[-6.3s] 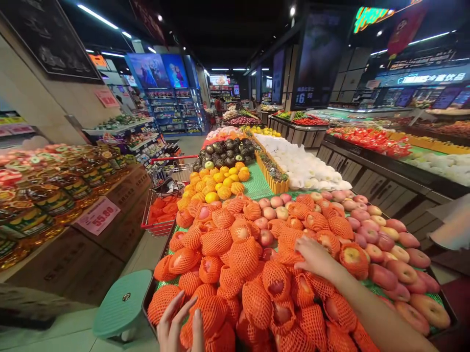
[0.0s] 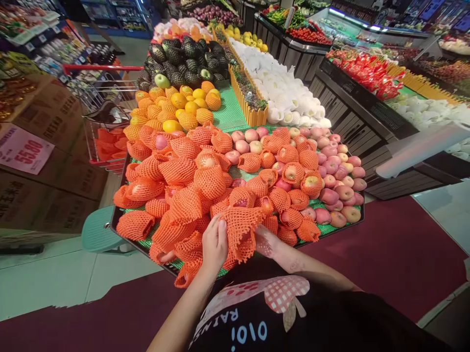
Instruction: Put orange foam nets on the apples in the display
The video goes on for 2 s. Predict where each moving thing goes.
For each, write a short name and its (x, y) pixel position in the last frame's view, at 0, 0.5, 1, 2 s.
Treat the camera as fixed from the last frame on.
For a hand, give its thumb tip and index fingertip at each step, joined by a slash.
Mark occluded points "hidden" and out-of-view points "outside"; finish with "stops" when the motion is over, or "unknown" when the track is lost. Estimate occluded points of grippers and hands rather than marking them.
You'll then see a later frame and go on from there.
red apple: (242, 225) (243, 226) (226, 235) (228, 253)
orange foam net: (242, 230) (241, 225) (233, 235) (228, 254)
left hand: (222, 219)/(230, 221) (227, 234)/(223, 209) (244, 246)/(202, 211) (184, 219)/(181, 216)

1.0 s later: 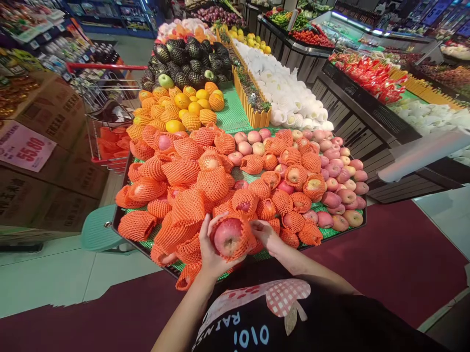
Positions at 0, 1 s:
red apple: (228, 238) (230, 255)
orange foam net: (235, 238) (230, 257)
left hand: (248, 250)/(206, 214) (186, 220)/(183, 217)
right hand: (247, 223)/(247, 225) (267, 169)/(274, 153)

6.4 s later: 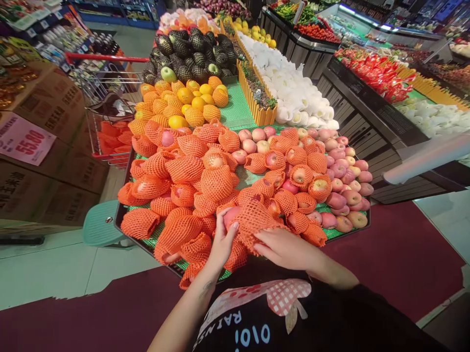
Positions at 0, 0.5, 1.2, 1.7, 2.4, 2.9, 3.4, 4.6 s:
pink-red apple: (234, 219) (238, 228) (249, 232) (248, 212) (237, 227) (226, 226) (257, 180) (253, 203)
orange foam net: (256, 224) (261, 243) (244, 240) (241, 214) (241, 225) (235, 225) (249, 186) (253, 204)
left hand: (237, 220)/(234, 211) (250, 243)/(236, 216) (223, 236)/(235, 219) (224, 224)/(225, 220) (252, 241)/(225, 208) (244, 235)/(217, 215) (243, 233)/(217, 209) (208, 238)/(188, 220)
right hand: (250, 246)/(240, 241) (284, 188)/(265, 195) (246, 214)/(244, 212) (254, 225)/(250, 217) (251, 224)/(245, 217) (248, 215)/(252, 206) (242, 193)/(254, 168) (271, 203)/(266, 188)

